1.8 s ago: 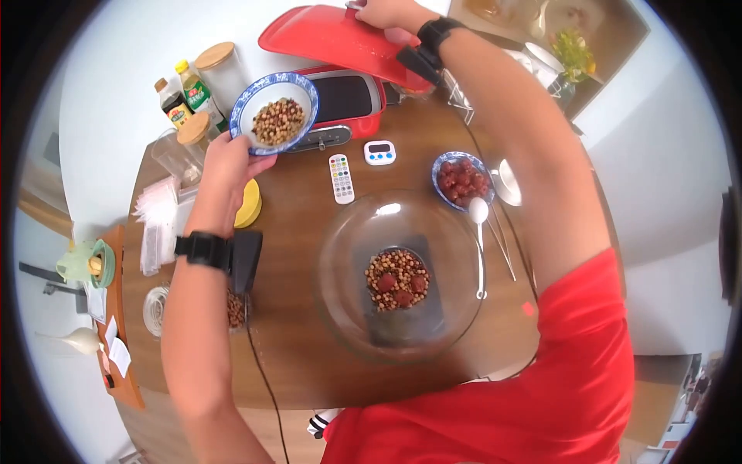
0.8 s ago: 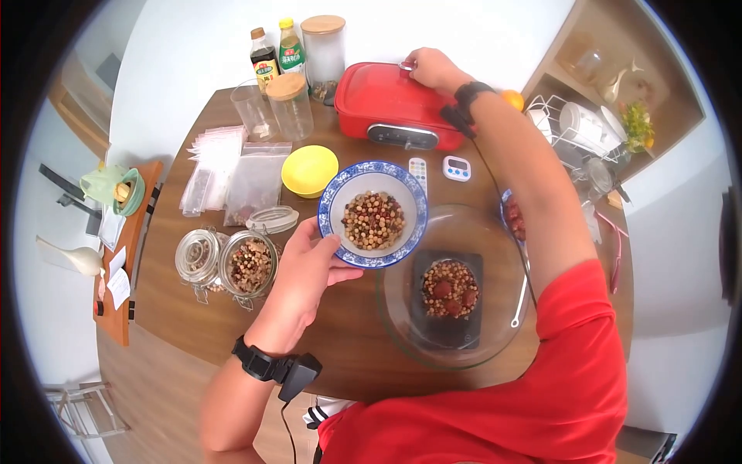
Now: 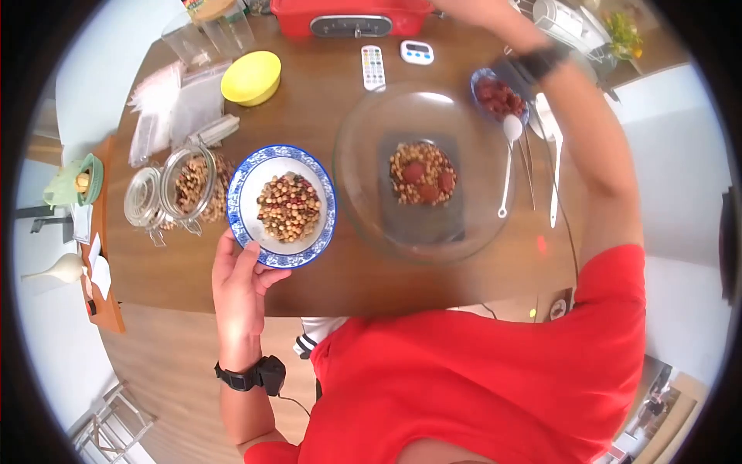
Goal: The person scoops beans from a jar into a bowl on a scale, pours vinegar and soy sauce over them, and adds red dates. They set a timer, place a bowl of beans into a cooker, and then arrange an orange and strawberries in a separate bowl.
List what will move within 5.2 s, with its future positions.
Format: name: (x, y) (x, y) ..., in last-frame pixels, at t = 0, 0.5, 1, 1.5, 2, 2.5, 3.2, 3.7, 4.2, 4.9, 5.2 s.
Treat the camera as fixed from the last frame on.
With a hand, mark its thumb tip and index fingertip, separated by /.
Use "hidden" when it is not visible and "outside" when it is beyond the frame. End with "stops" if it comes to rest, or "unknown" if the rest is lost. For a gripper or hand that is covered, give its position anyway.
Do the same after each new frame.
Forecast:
round blue and white bowl of beans: (282, 206) (301, 239) (303, 236) (346, 262) (455, 212) (403, 190) (316, 223) (290, 242) (304, 216) (309, 208) (309, 208)
left hand: (251, 240)/(252, 222) (269, 262)/(269, 245) (273, 257)/(267, 235) (263, 264)/(270, 206) (385, 179)/(399, 120) (347, 176)/(353, 140) (263, 236)/(258, 199) (261, 259)/(253, 234) (272, 234)/(264, 212) (264, 238)/(260, 220) (266, 235)/(262, 217)
right hand: outside (521, 159)/(522, 147) (528, 160)/(527, 152) (570, 120)/(548, 98) (638, 187)/(599, 104) (624, 172)/(598, 113) (555, 119)/(531, 87) (561, 196)/(525, 157) (541, 171)/(530, 172) (418, 278)/(405, 233) (417, 278)/(406, 230)

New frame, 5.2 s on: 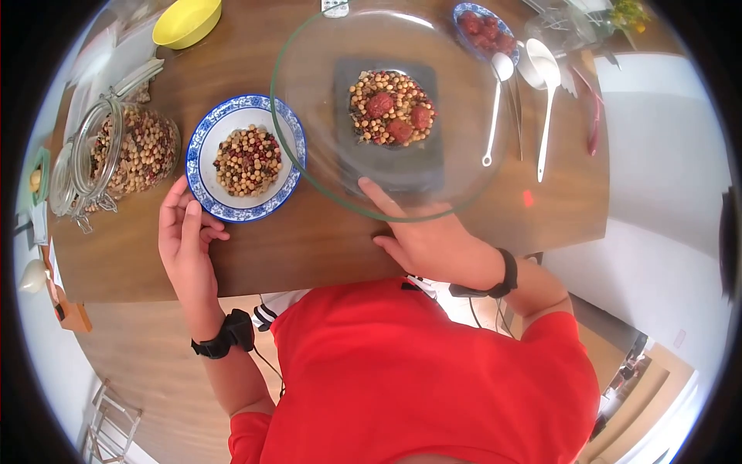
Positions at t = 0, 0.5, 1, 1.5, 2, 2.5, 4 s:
round blue and white bowl of beans: (246, 159) (246, 159) (245, 159) (249, 155) (267, 137) (263, 136) (254, 156)
large clear glass bowl: (393, 111) (393, 111) (394, 106) (405, 101) (411, 97) (417, 84) (378, 61)
left hand: (193, 200)/(190, 177) (190, 194)/(190, 174) (200, 207)/(198, 176) (202, 202)/(202, 162) (213, 175)/(221, 135) (219, 185)/(224, 140) (200, 211)/(204, 150)
right hand: (388, 241)/(372, 179) (437, 253)/(428, 209) (475, 161)/(460, 135) (479, 180)/(467, 139) (477, 195)/(480, 145) (490, 185)/(494, 130) (505, 180)/(512, 106)

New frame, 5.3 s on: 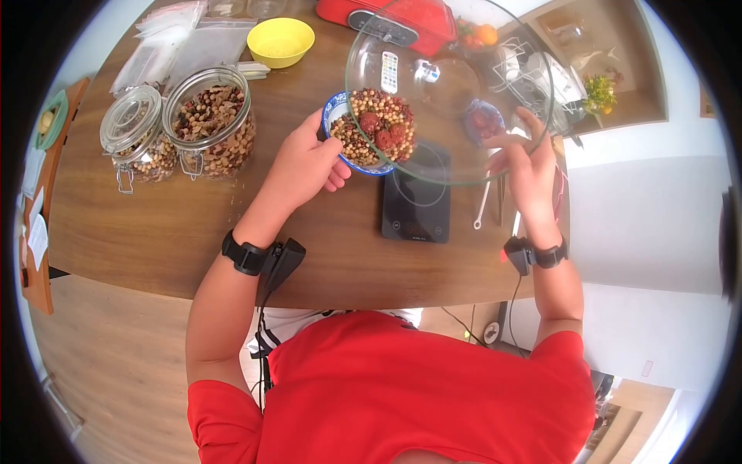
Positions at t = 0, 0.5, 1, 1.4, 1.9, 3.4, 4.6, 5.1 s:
large clear glass bowl: (450, 88) (449, 86) (450, 84) (449, 82) (446, 79) (424, 73) (409, 67) (415, 66)
right hand: (514, 146)/(517, 113) (514, 148)/(520, 112) (515, 148)/(521, 111) (512, 145)/(522, 108) (511, 145)/(525, 107) (499, 143)/(520, 105) stops

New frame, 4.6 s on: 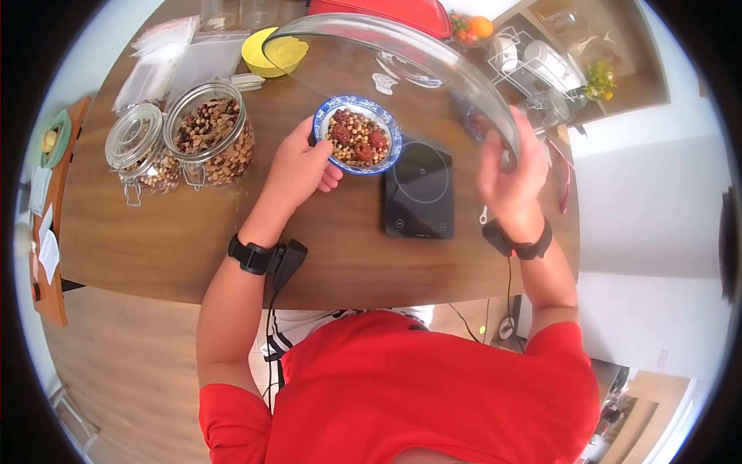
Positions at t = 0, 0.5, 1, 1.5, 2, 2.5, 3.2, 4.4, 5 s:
large clear glass bowl: (392, 72) (394, 71) (393, 70) (395, 71) (474, 76) (589, 172) (577, 223) (556, 209) (552, 209)
right hand: (490, 140)/(506, 104) (489, 144)/(507, 103) (495, 127)/(499, 85) (494, 132)/(504, 93) (550, 121)/(562, 102) (601, 239)/(601, 223) (566, 266)/(569, 262) (555, 253)/(553, 254) (556, 253)/(550, 253)

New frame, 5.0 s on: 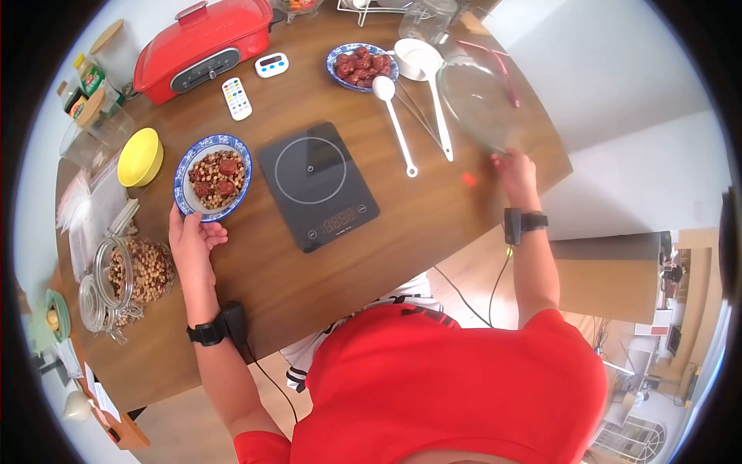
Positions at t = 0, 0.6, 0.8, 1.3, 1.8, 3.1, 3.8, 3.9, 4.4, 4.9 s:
white long-handled spoon: (395, 123) (395, 123) (393, 117) (354, 55) (368, 101) (235, 231) (278, 232) (277, 233) (278, 209) (250, 246)
black kitchen scale: (319, 184) (319, 184) (319, 184) (319, 184) (319, 184) (319, 184) (310, 187) (309, 188) (302, 168) (294, 118)
left hand: (195, 213)/(192, 195) (195, 211)/(190, 191) (194, 212)/(186, 192) (193, 212)/(185, 192) (194, 209)/(183, 194) (228, 227)/(251, 226) (280, 235)/(296, 242) (280, 235)/(297, 243) (282, 211)/(298, 222) (255, 251)/(269, 255)
right hand: (509, 147)/(504, 149) (411, 168)/(423, 135) (403, 156)/(408, 128) (397, 80)/(386, 73) (389, 147)/(370, 143) (329, 238)/(314, 239) (322, 247)/(326, 167) (319, 256)/(318, 174) (301, 229)/(300, 152) (286, 168)/(292, 98)

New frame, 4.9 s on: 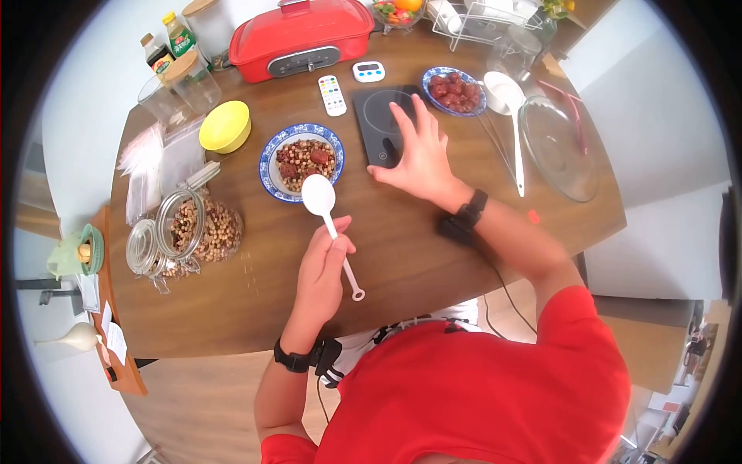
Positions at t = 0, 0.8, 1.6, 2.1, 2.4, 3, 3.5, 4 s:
round blue and white bowl of beans: (303, 162) (303, 162) (303, 162) (303, 163) (319, 170) (367, 188) stops
white long-handled spoon: (334, 234) (302, 211) (383, 119) (399, 121) (467, 106) (467, 126) (453, 130) (473, 132)
black kitchen scale: (391, 125) (390, 107) stops
left hand: (339, 240)/(350, 248) (301, 210)/(324, 205) (277, 199)/(258, 195) (288, 192)/(282, 175) (299, 194)/(295, 179) (338, 212)/(328, 192) (322, 222)/(314, 203) (313, 224)/(312, 208)
right hand: (378, 171)/(396, 106) (390, 157)/(393, 110) (429, 156)/(413, 141) (442, 155)/(428, 144) (493, 147)/(485, 132) (494, 164)/(490, 146) (478, 166)/(477, 157) (488, 167)/(488, 159)

